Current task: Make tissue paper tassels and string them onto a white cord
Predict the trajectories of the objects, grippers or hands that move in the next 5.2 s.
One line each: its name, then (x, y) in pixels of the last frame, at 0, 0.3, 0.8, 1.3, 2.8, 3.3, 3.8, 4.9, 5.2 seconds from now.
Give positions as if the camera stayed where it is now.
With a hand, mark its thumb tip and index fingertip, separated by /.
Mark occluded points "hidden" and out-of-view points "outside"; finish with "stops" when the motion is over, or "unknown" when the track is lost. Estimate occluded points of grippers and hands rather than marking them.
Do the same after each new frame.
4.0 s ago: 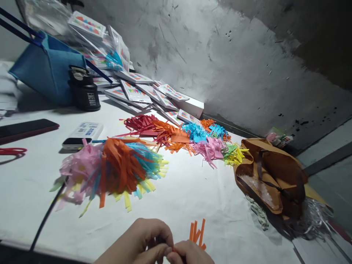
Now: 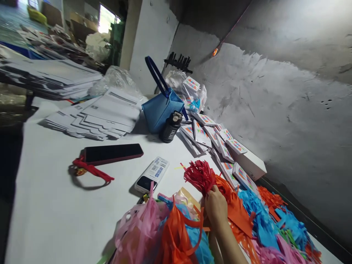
stack of red fringed tissue sheets: (201, 178) (205, 179) (212, 186) (227, 197) (207, 181) stops
right hand: (210, 194)/(206, 199) (215, 192)/(214, 196) (230, 184)/(228, 183) (240, 188)/(239, 185) unknown

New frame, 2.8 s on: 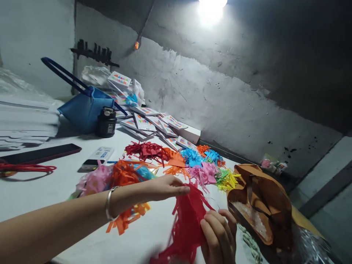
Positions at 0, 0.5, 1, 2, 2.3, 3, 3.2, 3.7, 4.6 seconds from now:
red fringed tissue sheet: (187, 222) (190, 257) (212, 240) (182, 249) (176, 251) (175, 259) (177, 261) (175, 256) (183, 259)
left hand: (190, 193)/(183, 193) (188, 225)/(203, 261) (181, 256)/(185, 253) unknown
right hand: (207, 232)/(198, 226) (213, 242)/(209, 225) (244, 259)/(236, 236) (257, 261)/(258, 260) (254, 236)/(257, 246) outside (194, 253)/(191, 263) (188, 253)/(181, 248) outside/(205, 253)

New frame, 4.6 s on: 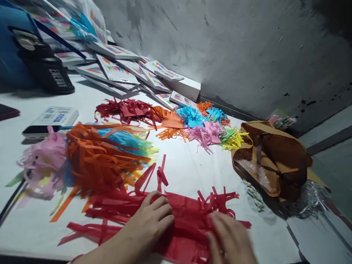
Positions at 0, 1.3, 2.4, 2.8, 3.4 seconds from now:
red fringed tissue sheet: (184, 224) (174, 219) (175, 223) (177, 226) (180, 224)
left hand: (173, 217)/(171, 225) (174, 213)/(171, 222) (174, 219)/(168, 224) (171, 218)/(168, 223) (180, 218)/(172, 223)
right hand: (212, 234)/(209, 219) (181, 222)/(175, 214) (181, 224)/(175, 228) (190, 227)/(184, 227) (192, 228)/(183, 224)

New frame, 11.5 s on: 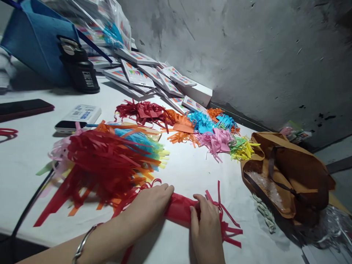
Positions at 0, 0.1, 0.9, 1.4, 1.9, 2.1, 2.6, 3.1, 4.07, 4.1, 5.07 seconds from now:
red fringed tissue sheet: (180, 209) (179, 209) (178, 206) (175, 220) (175, 215) (175, 215) (169, 224) (173, 225) (164, 226) (165, 226) (172, 231)
left hand: (157, 198)/(166, 203) (157, 198)/(165, 204) (168, 197)/(175, 195) (162, 212)/(160, 221) (160, 203)/(160, 209) (161, 203)/(159, 209) (168, 217)/(166, 221) (161, 211)/(158, 220) (163, 217)/(160, 224) (163, 216)/(159, 224) (167, 220)/(165, 228)
right hand: (195, 205)/(193, 197) (196, 206)/(194, 197) (187, 219)/(178, 216) (189, 226)/(183, 232) (190, 206)/(189, 221) (192, 208)/(189, 212) (175, 224)/(169, 225) (192, 226)/(187, 229) (175, 227)/(168, 233) (177, 229)/(170, 235) (182, 230)/(174, 230)

